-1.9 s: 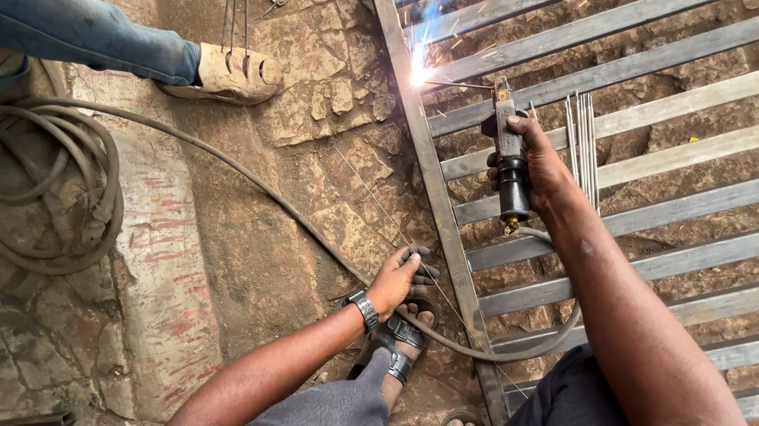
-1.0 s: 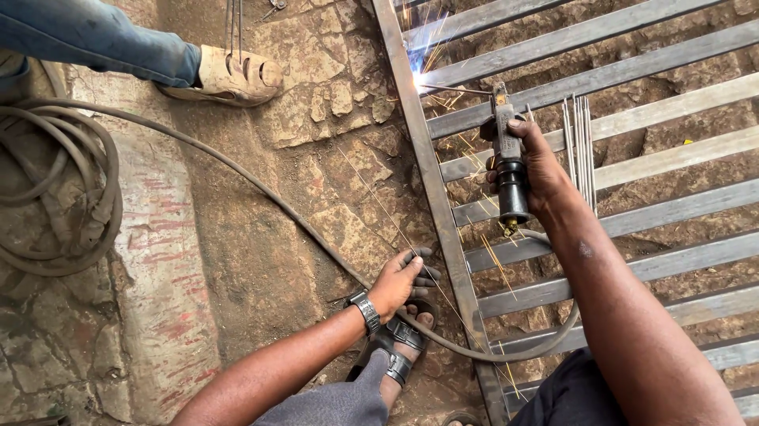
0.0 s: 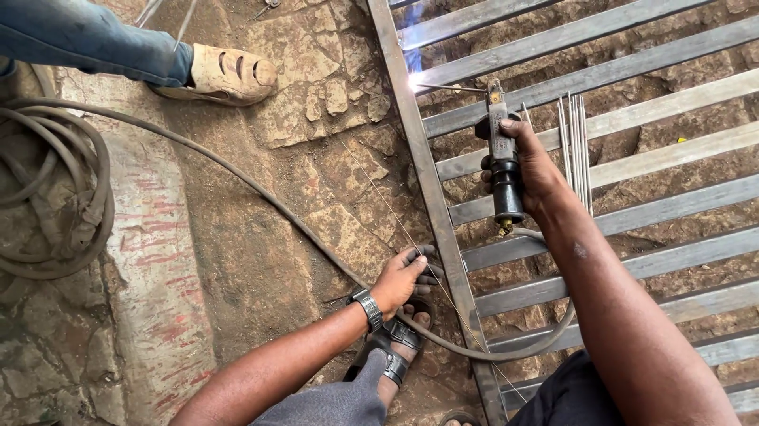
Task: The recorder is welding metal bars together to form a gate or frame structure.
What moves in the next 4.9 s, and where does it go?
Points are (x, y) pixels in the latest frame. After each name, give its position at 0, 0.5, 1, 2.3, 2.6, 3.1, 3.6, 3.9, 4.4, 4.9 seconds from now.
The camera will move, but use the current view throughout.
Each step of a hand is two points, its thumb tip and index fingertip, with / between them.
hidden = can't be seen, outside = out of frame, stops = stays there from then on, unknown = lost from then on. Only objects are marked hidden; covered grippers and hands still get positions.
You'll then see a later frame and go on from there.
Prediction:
black welding electrode holder: (503, 157) (501, 157) (501, 152) (497, 156) (499, 158) (500, 151) (493, 161) stops
long thin metal rod: (415, 247) (416, 248) (417, 247) (417, 247) (419, 248) (419, 248) (423, 246) (424, 248) (426, 247) (433, 249)
right hand: (506, 125)/(489, 134) (498, 128)/(491, 135) (500, 125)/(486, 127) (493, 131)/(489, 144) (495, 130)/(492, 141) (499, 129)/(494, 140) (487, 135)/(486, 147) (487, 134)/(483, 150) (488, 135)/(483, 150) (483, 138)/(477, 155)

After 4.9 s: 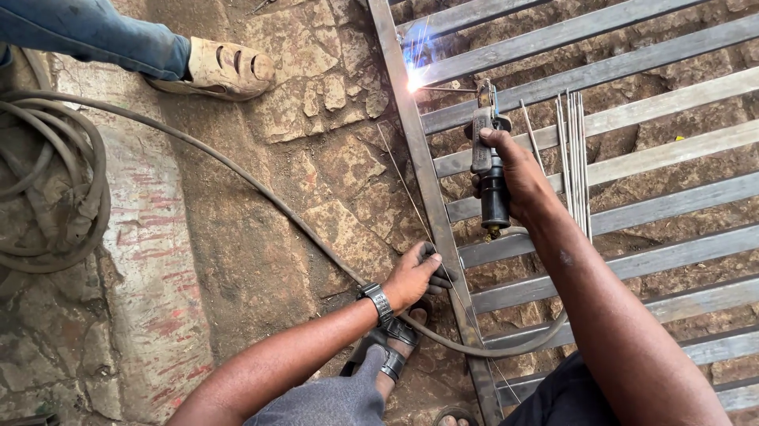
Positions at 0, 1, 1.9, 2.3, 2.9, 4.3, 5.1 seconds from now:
black welding electrode holder: (490, 159) (495, 185) (500, 183) (493, 188) (493, 190) (494, 185) (488, 194)
right hand: (486, 134)/(479, 151) (492, 163)/(487, 176) (497, 160)/(495, 172) (490, 165)/(484, 179) (489, 168)/(486, 181) (495, 162)/(488, 172) (487, 173)/(479, 185)

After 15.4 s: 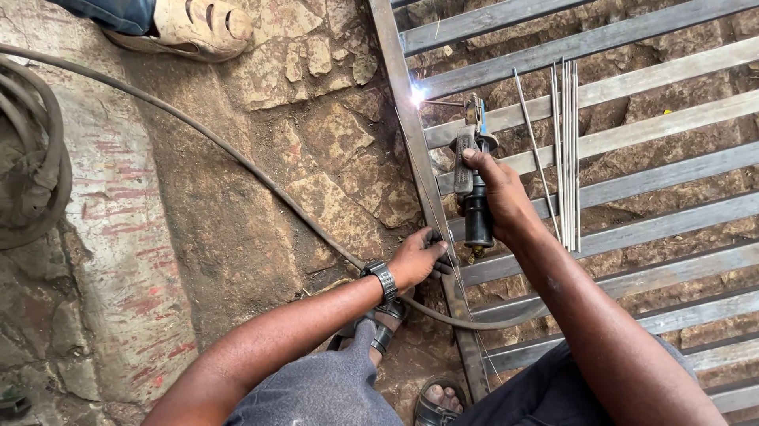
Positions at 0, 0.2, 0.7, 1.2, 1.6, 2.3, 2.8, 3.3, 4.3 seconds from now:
black welding electrode holder: (474, 175) (473, 177) (471, 172) (473, 169) (486, 163) (473, 169) stops
left hand: (445, 244)/(446, 244) (444, 241)/(447, 240) (442, 237)/(445, 242) (442, 237)/(444, 243) (450, 233)/(453, 228) (447, 229)/(449, 238) (449, 230)/(450, 239) (447, 231)/(448, 239) (448, 232)/(451, 231)
right hand: (470, 153)/(466, 171) (472, 151)/(459, 161) (467, 152)/(463, 168) (472, 151)/(466, 163) (489, 142)/(476, 157) (470, 150)/(464, 167) (467, 150)/(461, 166) (474, 145)/(467, 160) (471, 152)/(468, 163)

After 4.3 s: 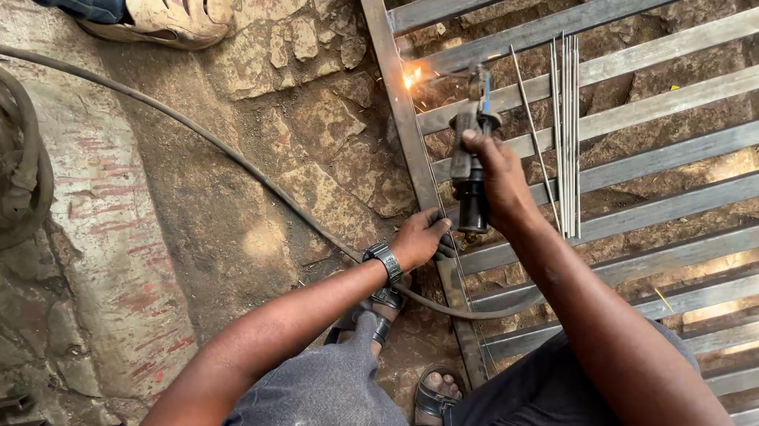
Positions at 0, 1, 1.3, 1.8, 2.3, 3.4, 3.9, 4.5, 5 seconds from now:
black welding electrode holder: (472, 155) (531, 171) (533, 178) (490, 180) (485, 180) (478, 182) (474, 183) stops
long thin metal rod: (444, 212) (456, 236) (455, 236) (453, 234) (455, 235) stops
left hand: (448, 220)/(451, 219) (461, 243)/(461, 250) (460, 241)/(459, 250) (459, 237)/(458, 247) (460, 238)/(462, 245) (461, 238)/(465, 249) stops
right hand: (470, 138)/(467, 149) (548, 142)/(513, 138) (548, 149)/(519, 156) (482, 160)/(479, 174) (477, 161)/(475, 174) (467, 165)/(468, 175) (464, 167)/(465, 177) (463, 168)/(463, 177) (460, 173)/(461, 178)

